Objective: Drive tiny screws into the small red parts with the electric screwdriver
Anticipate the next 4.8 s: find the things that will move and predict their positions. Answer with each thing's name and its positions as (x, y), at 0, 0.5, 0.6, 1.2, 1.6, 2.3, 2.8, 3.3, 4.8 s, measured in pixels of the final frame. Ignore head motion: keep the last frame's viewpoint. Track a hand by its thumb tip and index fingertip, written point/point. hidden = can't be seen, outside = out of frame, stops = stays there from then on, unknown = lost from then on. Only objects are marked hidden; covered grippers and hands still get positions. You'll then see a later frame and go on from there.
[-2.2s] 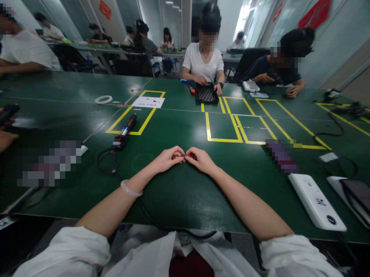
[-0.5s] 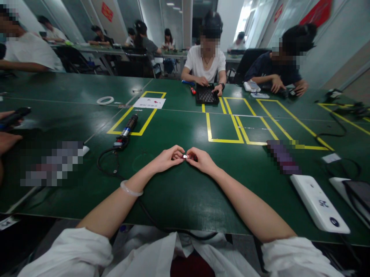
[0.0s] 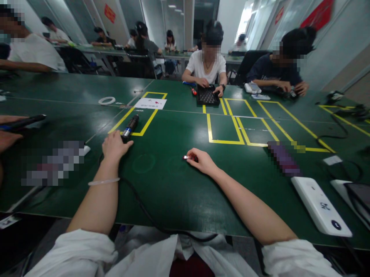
black and blue electric screwdriver: (128, 132) (134, 132) (141, 132) (186, 144) (190, 146) (190, 147) (181, 142) (129, 132) (126, 133)
left hand: (134, 141)/(123, 134) (140, 144)/(131, 139) (146, 145)/(138, 139) (181, 160)/(182, 147) (184, 164)/(186, 149) (186, 162)/(186, 147) (176, 155)/(175, 142) (130, 143)/(122, 136) (184, 161)/(189, 152)

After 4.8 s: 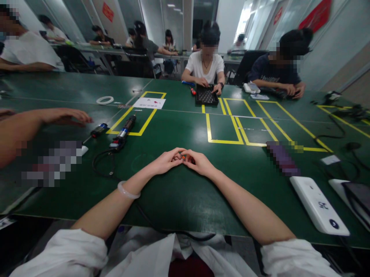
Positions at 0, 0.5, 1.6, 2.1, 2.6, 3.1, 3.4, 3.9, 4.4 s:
black and blue electric screwdriver: (124, 132) (124, 132) (124, 132) (124, 132) (126, 133) (149, 134) (177, 141) (189, 146) (188, 147)
left hand: (183, 161)/(188, 152) (183, 161)/(184, 158) (182, 155)/(182, 153) (132, 142)/(118, 135) (132, 145)/(122, 141) (153, 148)/(146, 139) (174, 157)/(173, 143) (181, 164)/(185, 148) (183, 164)/(186, 148)

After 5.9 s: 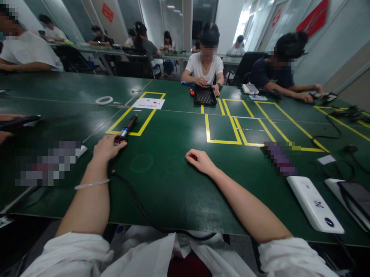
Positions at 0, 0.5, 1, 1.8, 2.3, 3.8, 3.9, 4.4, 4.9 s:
black and blue electric screwdriver: (125, 132) (126, 132) (124, 132) (124, 132) (124, 132) (125, 132) (125, 132) (147, 134) (184, 145)
small red part: hidden hidden (156, 140) (185, 156) stops
left hand: (127, 143)/(119, 135) (128, 144)/(122, 141) (156, 142)/(158, 140) (185, 159)/(186, 154) (185, 159)/(186, 155) (130, 145)/(120, 137) (131, 145)/(121, 136) (149, 148)/(144, 137) (177, 161)/(180, 146)

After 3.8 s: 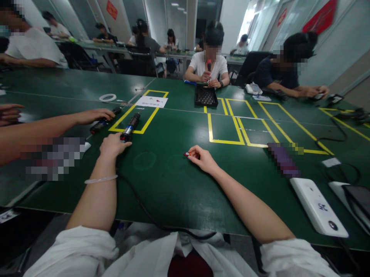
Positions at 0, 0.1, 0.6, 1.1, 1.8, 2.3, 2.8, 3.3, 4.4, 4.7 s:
black and blue electric screwdriver: (129, 129) (129, 129) (151, 132) (187, 143) (191, 145) (191, 144) (175, 138) hidden (125, 128) (125, 128)
small red part: (187, 154) (187, 154) (186, 155) (186, 155) (185, 157) (184, 156) hidden hidden (157, 134) (187, 155)
left hand: (133, 142)/(123, 134) (134, 142)/(124, 133) (152, 146)/(147, 135) (179, 159)/(183, 144) (182, 162)/(186, 146) (187, 159)/(188, 146) (171, 150)/(171, 138) unknown

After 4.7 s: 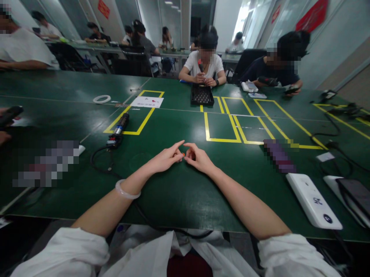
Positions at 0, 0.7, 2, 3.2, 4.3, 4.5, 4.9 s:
black and blue electric screwdriver: (119, 130) (119, 130) (119, 130) (119, 130) (119, 130) (117, 130) (129, 130)
left hand: (183, 155)/(185, 141) (182, 157)/(183, 155) (182, 157)/(183, 154) (167, 143)/(169, 141) (126, 140)/(114, 134) (125, 141)/(112, 138) (135, 142)/(124, 138)
right hand: (185, 159)/(183, 148) (184, 160)/(184, 156) stops

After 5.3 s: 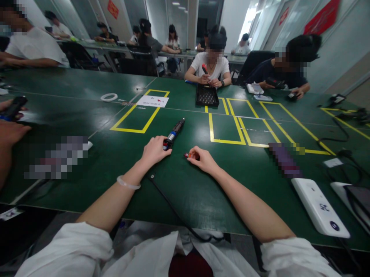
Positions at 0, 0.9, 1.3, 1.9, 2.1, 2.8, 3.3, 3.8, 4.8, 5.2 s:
black and blue electric screwdriver: (172, 136) (191, 144) (192, 145) (184, 140) (166, 133) (129, 127) stops
small red part: (187, 155) (187, 155) (187, 156) hidden hidden hidden (141, 130) (186, 157) stops
left hand: (171, 150)/(167, 140) (185, 161)/(187, 149) (189, 159)/(188, 148) (180, 153)/(179, 140) (163, 144)/(160, 134) (130, 139)/(120, 134) (145, 133)/(142, 132) (185, 157)/(189, 149) (187, 160)/(188, 156) (186, 157)/(187, 154)

